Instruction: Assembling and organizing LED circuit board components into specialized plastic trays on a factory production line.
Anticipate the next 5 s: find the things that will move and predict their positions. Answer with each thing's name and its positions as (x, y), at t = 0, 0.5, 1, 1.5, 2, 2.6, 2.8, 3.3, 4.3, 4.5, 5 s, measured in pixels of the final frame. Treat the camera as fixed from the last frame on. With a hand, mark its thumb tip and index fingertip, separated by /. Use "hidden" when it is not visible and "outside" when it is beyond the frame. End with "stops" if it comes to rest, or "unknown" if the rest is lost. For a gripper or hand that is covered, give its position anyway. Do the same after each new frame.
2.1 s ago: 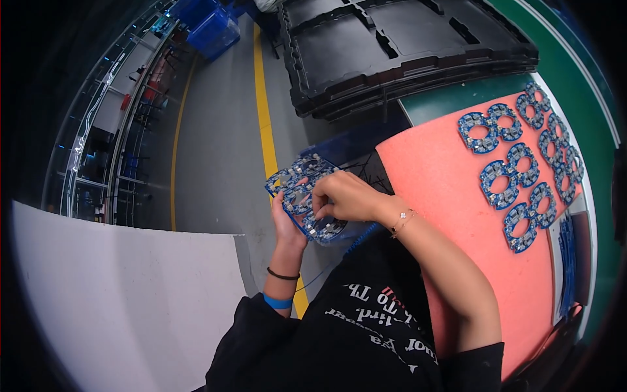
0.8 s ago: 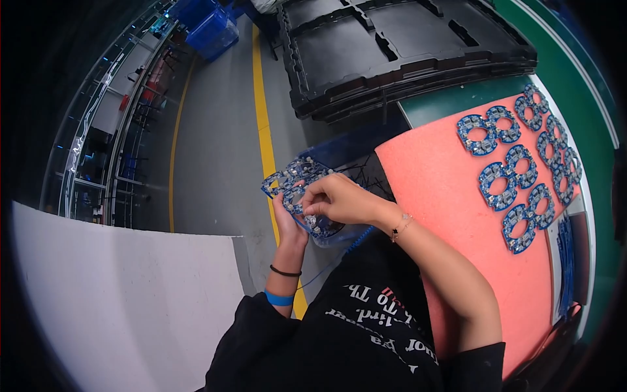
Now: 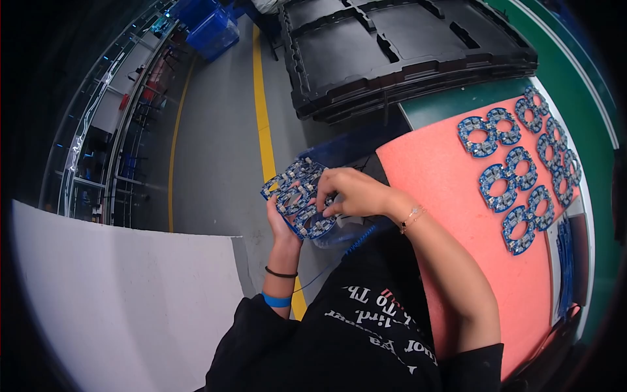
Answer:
left hand: (273, 194)/(296, 181) (275, 194)/(298, 183) (274, 193)/(298, 182) (271, 192)/(296, 181) (269, 191)/(296, 180) (270, 190)/(296, 179) (271, 188)/(297, 177) (263, 188)/(287, 176) (261, 182)/(290, 174) (264, 182)/(294, 174) (266, 184)/(305, 182)
right hand: (328, 210)/(324, 203) (329, 199)/(327, 195) (328, 190)/(325, 186) (333, 192)/(328, 187) (345, 195)/(343, 191) (333, 192)/(329, 184) (337, 208)/(333, 200) (341, 181)/(337, 173) (343, 171)/(341, 167) (345, 166)/(338, 157) (337, 164)/(332, 151)

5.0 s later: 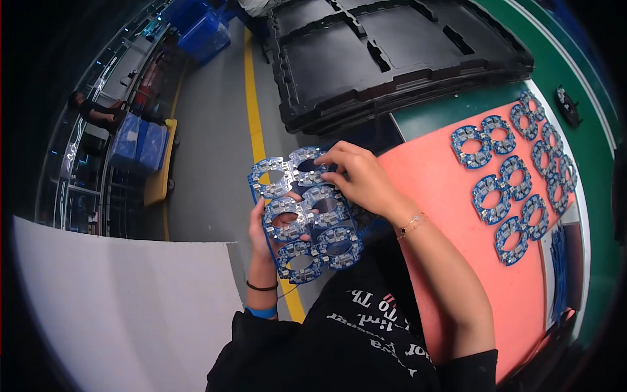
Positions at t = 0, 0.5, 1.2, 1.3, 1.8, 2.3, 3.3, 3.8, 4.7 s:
six-ring blue circuit board panel: (305, 214) (319, 216) (331, 221) (330, 222) (322, 221) (312, 218) (315, 218) (328, 224) hidden
left hand: (257, 198)/(296, 195) (271, 196)/(309, 195) (286, 197)/(323, 200) (283, 197)/(320, 198) (275, 200)/(314, 200) (263, 200)/(304, 199) (264, 196)/(306, 197) (277, 198)/(315, 198) (314, 194)/(330, 180)
right hand: (327, 177)/(322, 164) (334, 174)/(334, 171) (337, 170)/(335, 167) (339, 162)/(338, 159) (347, 159)/(342, 154) (343, 163)/(344, 160) (345, 172)/(343, 169) (329, 180)/(330, 175) (338, 158)/(346, 155)

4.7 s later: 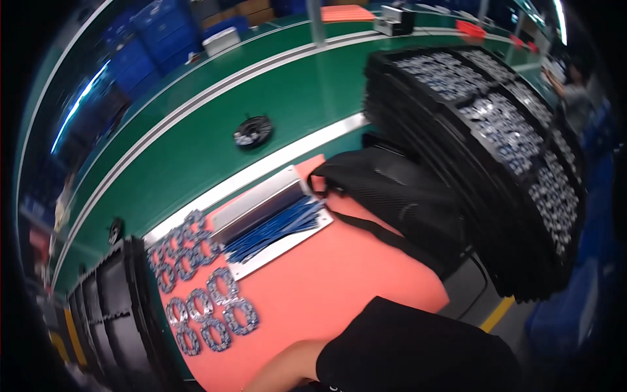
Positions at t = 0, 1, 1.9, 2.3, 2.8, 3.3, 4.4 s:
six-ring blue circuit board panel: hidden (157, 330) (139, 363) stops
blue ring circuit board section: (232, 302) (232, 302) (232, 302) (232, 302) (222, 304) (291, 248) (290, 278)
left hand: outside (172, 381)/(172, 360) (145, 388)/(145, 383) outside (216, 336)/(208, 313) (279, 283)/(259, 244) (245, 260)/(266, 282)
right hand: outside (174, 300)/(188, 309) (252, 233)/(244, 234) (253, 292)/(247, 281) (246, 320)/(232, 310) (277, 194)/(273, 175) (285, 238)/(282, 269)

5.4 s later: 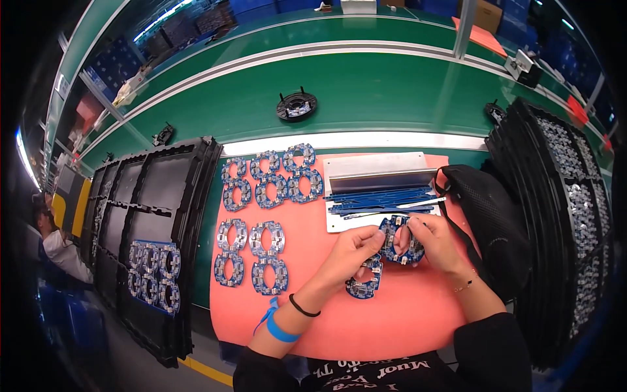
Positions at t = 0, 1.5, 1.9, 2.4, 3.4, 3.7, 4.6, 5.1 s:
blue ring circuit board section: (380, 259) (376, 263) (372, 261) (357, 256) (318, 244) (332, 241) (427, 304) (473, 292)
curved blue circuit board piece: (411, 240) (394, 214) (390, 220) (374, 214) hidden hidden (602, 285) hidden
left hand: (384, 234)/(392, 242) (391, 238)/(390, 231) (383, 232)/(384, 233) (361, 222)/(364, 222) (332, 213)/(338, 216) (342, 206)/(351, 214) (465, 263)/(468, 267) (508, 244)/(513, 251)
right hand: (408, 219)/(403, 244) (399, 226)/(397, 210) (396, 237)/(391, 216) (399, 248)/(387, 231) (384, 255)/(396, 253) (543, 204)/(549, 205) unknown

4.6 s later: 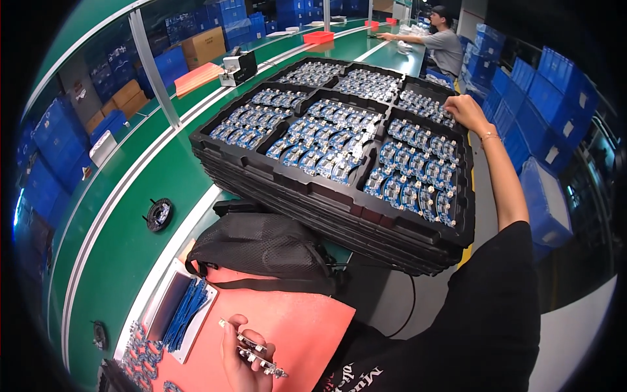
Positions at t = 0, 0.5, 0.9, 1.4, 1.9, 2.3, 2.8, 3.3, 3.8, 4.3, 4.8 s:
blue ring circuit board section: (257, 357) (274, 320) (301, 304) (262, 267) (230, 284) (207, 287) (222, 272) (209, 255) (205, 250) (206, 253) (238, 235)
left hand: (230, 320)/(242, 315) (232, 282)/(256, 269) (263, 257)/(291, 249) (220, 254)/(243, 230) (184, 271)/(219, 260) (160, 271)/(199, 281) (218, 257)/(238, 249) (200, 250)/(216, 242) (198, 250)/(213, 236) (200, 252)/(213, 236) (214, 257)/(247, 239)
right hand: (448, 109)/(446, 108) (416, 99)/(406, 88) (325, 283)/(324, 277) (290, 184)/(289, 195) (225, 270)/(253, 281) (201, 263)/(224, 286) (246, 266)/(235, 266) (250, 269)/(242, 268) (243, 249)/(231, 247) (248, 262)/(231, 263) (274, 243)/(257, 241)

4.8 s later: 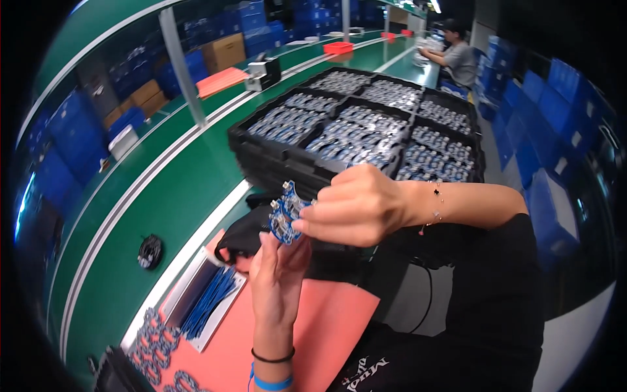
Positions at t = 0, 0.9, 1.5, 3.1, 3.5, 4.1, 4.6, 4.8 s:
blue ring circuit board section: (288, 214) (456, 109) (454, 111) (445, 105) (456, 109) (455, 109) hidden hidden
left hand: (261, 235)/(292, 220) (266, 245)/(284, 241) (268, 246)/(284, 244) (267, 247)/(285, 245) (267, 247)/(285, 245) (269, 246)/(287, 245) (277, 243)/(299, 235) (288, 281)/(276, 272)
right hand: (322, 221)/(310, 217) (460, 114)/(461, 112) (462, 113)/(452, 107) (449, 104)/(445, 98) (467, 107)/(461, 104) (465, 114)/(460, 112) (418, 61)/(402, 53) (309, 74)/(277, 76)

